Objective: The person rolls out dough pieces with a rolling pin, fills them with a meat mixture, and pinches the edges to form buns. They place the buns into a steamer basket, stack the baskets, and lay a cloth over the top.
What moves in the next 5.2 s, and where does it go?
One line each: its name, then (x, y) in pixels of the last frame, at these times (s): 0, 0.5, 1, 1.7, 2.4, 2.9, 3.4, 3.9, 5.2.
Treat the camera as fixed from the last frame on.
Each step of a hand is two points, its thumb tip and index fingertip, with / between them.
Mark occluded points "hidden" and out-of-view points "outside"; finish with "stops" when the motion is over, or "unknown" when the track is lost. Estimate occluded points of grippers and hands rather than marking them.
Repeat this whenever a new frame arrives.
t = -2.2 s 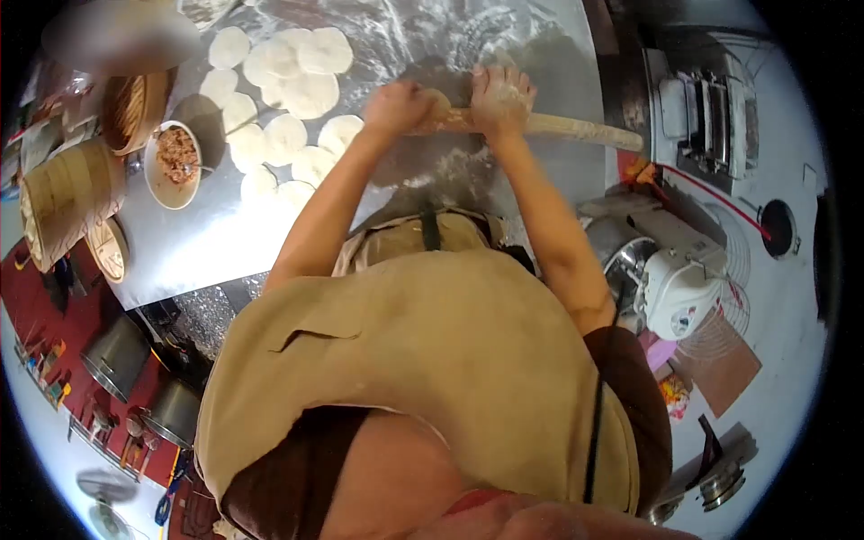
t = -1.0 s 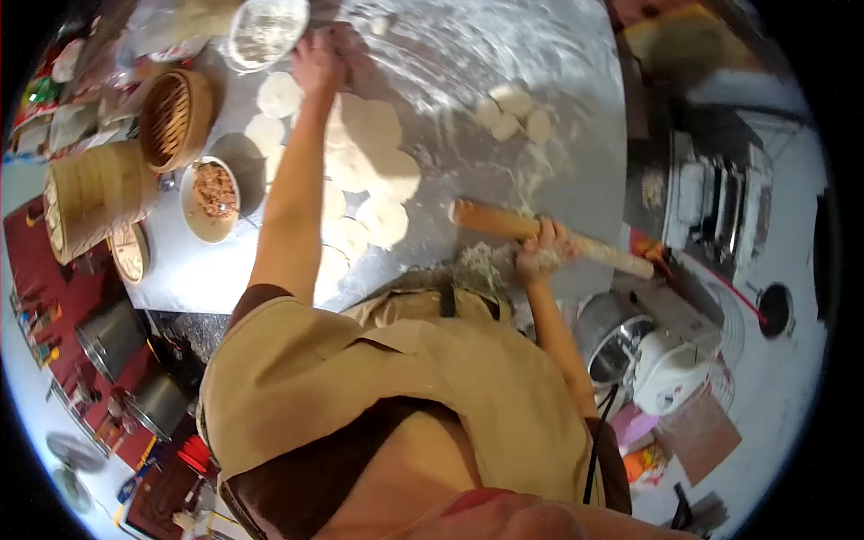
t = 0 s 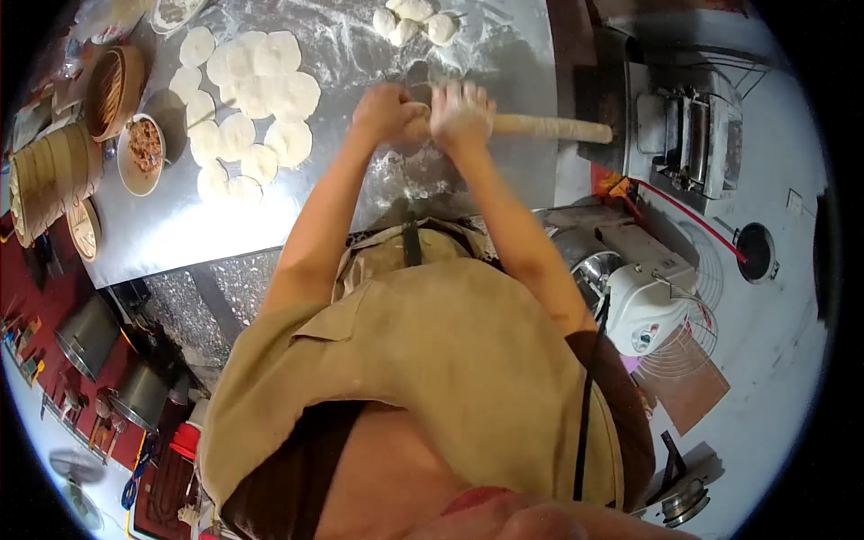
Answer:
wooden rolling pin: (491, 124) (488, 124) (485, 138) (476, 143) (470, 149) (491, 140) (488, 133) (480, 106) (486, 140)
white dough piece: (416, 119) (407, 128) (407, 134) (383, 151) (365, 135) (309, 11) stops
white dough piece: hidden hidden hidden hidden hidden (371, 26) (369, 36) (395, 54) (423, 139)
white dough piece: hidden hidden hidden hidden hidden hidden hidden (407, 62) (387, 69)
left hand: (419, 110)/(405, 105) (404, 114)/(390, 111) (404, 132)/(393, 128) (367, 148)/(363, 149) (353, 128)/(349, 122) (370, 33)/(366, 11) (372, 39)/(366, 23) (398, 60)/(395, 43) (420, 127)/(414, 123)
right hand: (434, 98)/(449, 99) (425, 105)/(440, 100) (422, 123)/(436, 113) (414, 134)/(429, 128) (441, 151)/(452, 138) (477, 131)/(483, 125) (471, 123)/(475, 119) (396, 75)/(406, 57) (445, 117)/(461, 119)

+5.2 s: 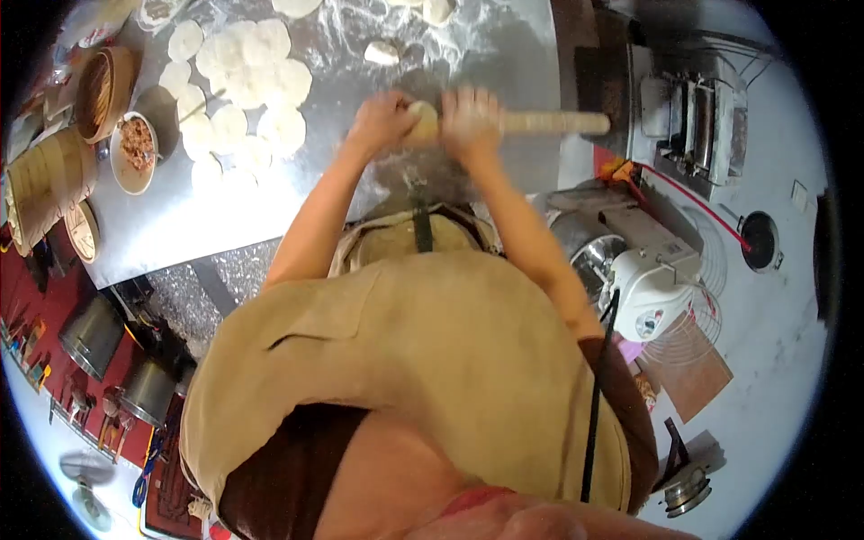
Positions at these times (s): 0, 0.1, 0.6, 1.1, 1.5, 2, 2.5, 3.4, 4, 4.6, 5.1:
wooden rolling pin: (486, 123) (472, 106) (468, 142) (460, 119) (455, 112) (452, 137) (490, 134) (480, 91) (476, 123) (478, 106) (473, 115)
white dough piece: (421, 123) (416, 119) (390, 131) (389, 132) (371, 131) (360, 134) (282, 18) stops
white dough piece: (382, 53) (382, 53) (382, 53) (382, 53) (382, 53) (382, 53) (407, 56) (400, 94) (397, 52) (396, 95) (384, 113)
left hand: (417, 111)/(411, 107) (413, 103)/(402, 97) (375, 121)/(368, 119) (373, 117)/(368, 113) (359, 113)/(353, 110) (350, 129)/(343, 120) (411, 70)/(397, 43) (401, 83)/(383, 83) (382, 47)/(385, 34) (386, 100)/(380, 95) (371, 117)/(367, 109)
right hand: (442, 100)/(460, 102) (435, 58)/(451, 63) (429, 133)/(447, 127) (407, 79)/(421, 76) (405, 84)/(421, 78) (412, 133)/(423, 129) (452, 129)/(459, 119) (424, 52)/(442, 51) (436, 127)/(442, 122) (428, 94)/(443, 94) (420, 100)/(437, 94)

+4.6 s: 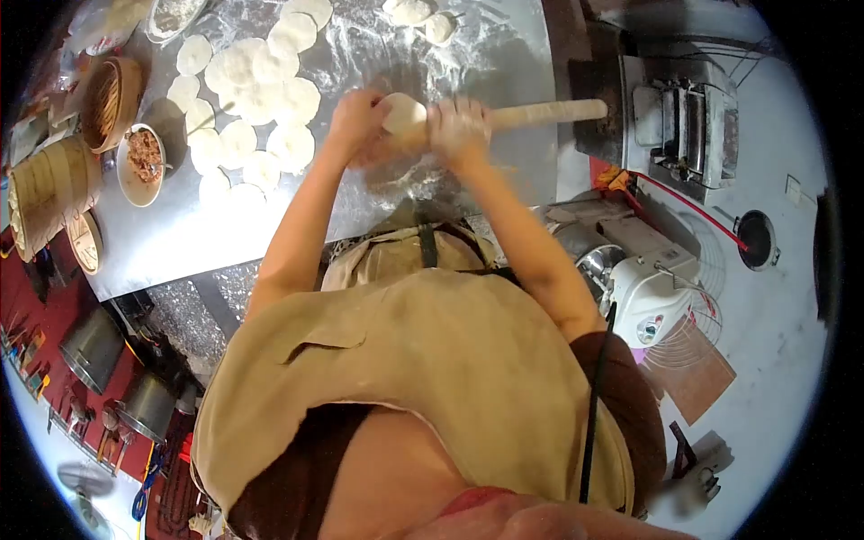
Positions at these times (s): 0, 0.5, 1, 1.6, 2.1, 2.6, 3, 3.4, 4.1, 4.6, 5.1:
wooden rolling pin: (481, 123) (476, 132) (462, 101) (462, 136) (490, 125) (496, 95) (488, 99) (492, 100) (481, 107) (475, 149) (466, 118)
white dough piece: (401, 113) (390, 130) (376, 128) (362, 121) (340, 44) stops
white dough piece: (437, 28) (437, 28) (437, 28) (437, 28) (437, 28) (441, 32) (439, 89) (423, 100) (407, 106) (391, 136) (372, 125)
left hand: (392, 118)/(386, 113) (378, 134)/(374, 126) (370, 103)/(364, 100) (354, 112)/(351, 97) (387, 16)/outside (427, 24)/(431, 1) (445, 88)/(443, 76) (418, 81)/(403, 79) (395, 95)/(392, 90) (375, 135)/(371, 134) (363, 102)/(356, 106)
right hand: (433, 112)/(446, 112) (425, 118)/(441, 112) (400, 59)/(413, 54) (415, 135)/(429, 130) (458, 124)/(465, 119) (452, 70)/(465, 65) (454, 65)/(466, 68) (452, 53)/(463, 58) (429, 68)/(445, 66) (432, 126)/(448, 127) (418, 71)/(432, 74)

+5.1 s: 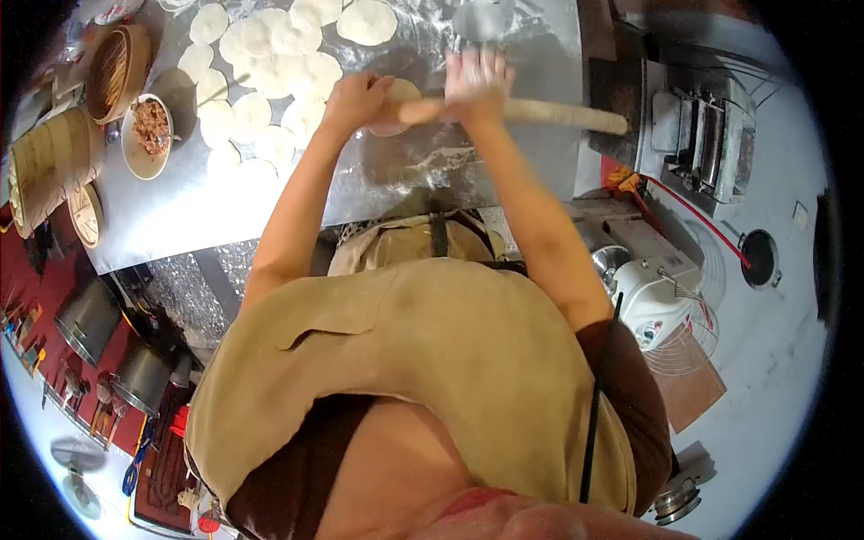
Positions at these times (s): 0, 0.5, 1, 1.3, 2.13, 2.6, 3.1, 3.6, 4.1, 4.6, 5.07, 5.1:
wooden rolling pin: (494, 109) (527, 125) (529, 96) (529, 96) (522, 116) (527, 111) (516, 148) (509, 128) (502, 131) (504, 152) (539, 152) (541, 153)
white dough piece: (393, 107) outside hidden hidden hidden hidden hidden hidden hidden hidden outside outside
white dough piece: outside outside (427, 10) (424, 15) (473, 96) (455, 114) (433, 132) (438, 123) (410, 134) (386, 123) (347, 72) (347, 72)
white dough piece: outside outside (448, 11) (458, 20) (532, 16) (532, 16) (532, 16) (532, 16) (532, 16) (532, 16) (535, 24) (531, 26)
left hand: (386, 83)/(378, 86) outside (432, 22)/(431, 1) (433, 29)/(432, 13) (472, 83)/(472, 65) (453, 100)/(443, 88) (427, 114)/(418, 113) (440, 113)/(426, 110) (401, 117)/(398, 111) (379, 103)/(373, 100) (537, 20)/(523, 1) (534, 24)/(522, 5)
right hand: (447, 56)/(461, 61) (491, 117)/(499, 109) (454, 5)/outside (456, 19)/(459, 2) (500, 83)/(509, 87) (487, 61)/(495, 67) (471, 137)/(485, 133) (460, 86)/(474, 87) (455, 100)/(468, 101) (460, 143)/(471, 137) (501, 138)/(510, 135) (501, 140)/(510, 136)

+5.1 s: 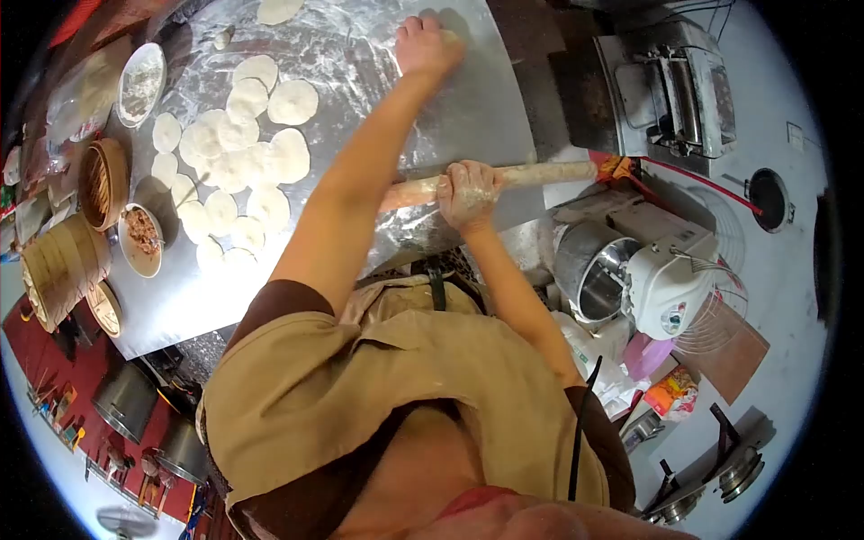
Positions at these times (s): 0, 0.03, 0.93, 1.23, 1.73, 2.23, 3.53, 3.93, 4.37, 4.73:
wooden rolling pin: (483, 180) (486, 180) (472, 176) (463, 165) (462, 163) (450, 149) (454, 185) (459, 189) (464, 177) (444, 139)
white dough piece: (451, 46) (448, 50) (394, 176) (383, 177) (377, 183) (373, 179) (358, 189) (350, 210) (306, 213) (318, 208)
left hand: (450, 42)/(431, 27) (449, 47)/(433, 31) (386, 168)/(379, 172) (368, 162)/(360, 161) (365, 178)/(358, 175) (368, 173)/(361, 162) (339, 180)/(333, 178) (336, 206)/(334, 202) (293, 206)/(294, 200) (305, 210)/(305, 201)
right hand: (444, 177)/(454, 170) (445, 178)/(454, 171) (425, 174)/(437, 168) (415, 165)/(423, 156) (401, 148)/(416, 146) (389, 136)/(400, 131) (409, 183)/(421, 171) (422, 200)/(431, 191) (427, 182)/(437, 179) (419, 115)/(438, 127)

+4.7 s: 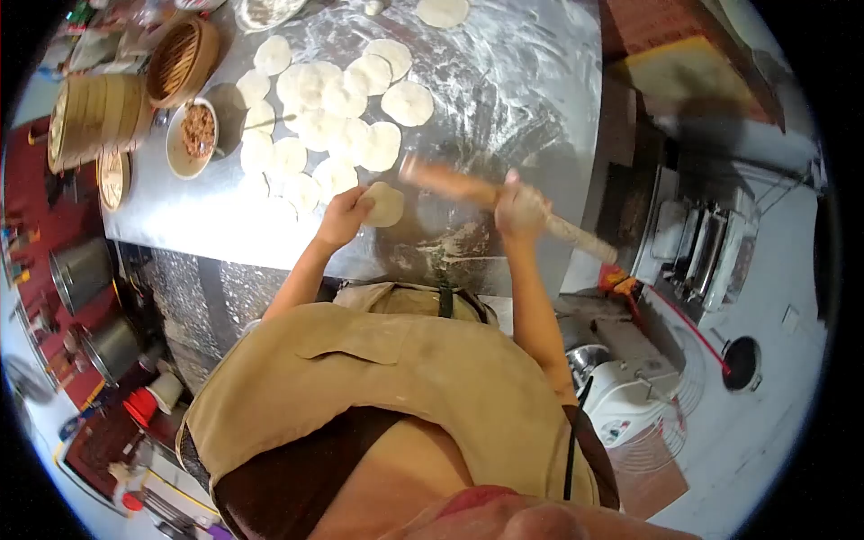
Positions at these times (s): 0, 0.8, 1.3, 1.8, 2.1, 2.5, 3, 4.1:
wooden rolling pin: (513, 204) (452, 189) stops
metal spoon: (213, 148) (209, 149) (173, 162) (182, 178) (172, 193) (163, 206) (160, 213) (152, 182)
white dough piece: (382, 205) (150, 231) (199, 198) (192, 190) (192, 187) (192, 186) (194, 185) (151, 205)
left hand: (370, 201)/(373, 193) (147, 239)/(152, 216) (189, 193)/(200, 186) (182, 184)/(193, 176) (177, 181)/(189, 172) (177, 182)/(189, 171) (178, 180)/(190, 171) (143, 203)/(155, 191)
right hand: (508, 177)/(514, 193) (214, 166)/(230, 139) (190, 180)/(180, 173) (196, 193)/(190, 185) (186, 207)/(182, 198) (180, 219)/(172, 214) (179, 232)/(169, 224) (153, 200)/(161, 193)

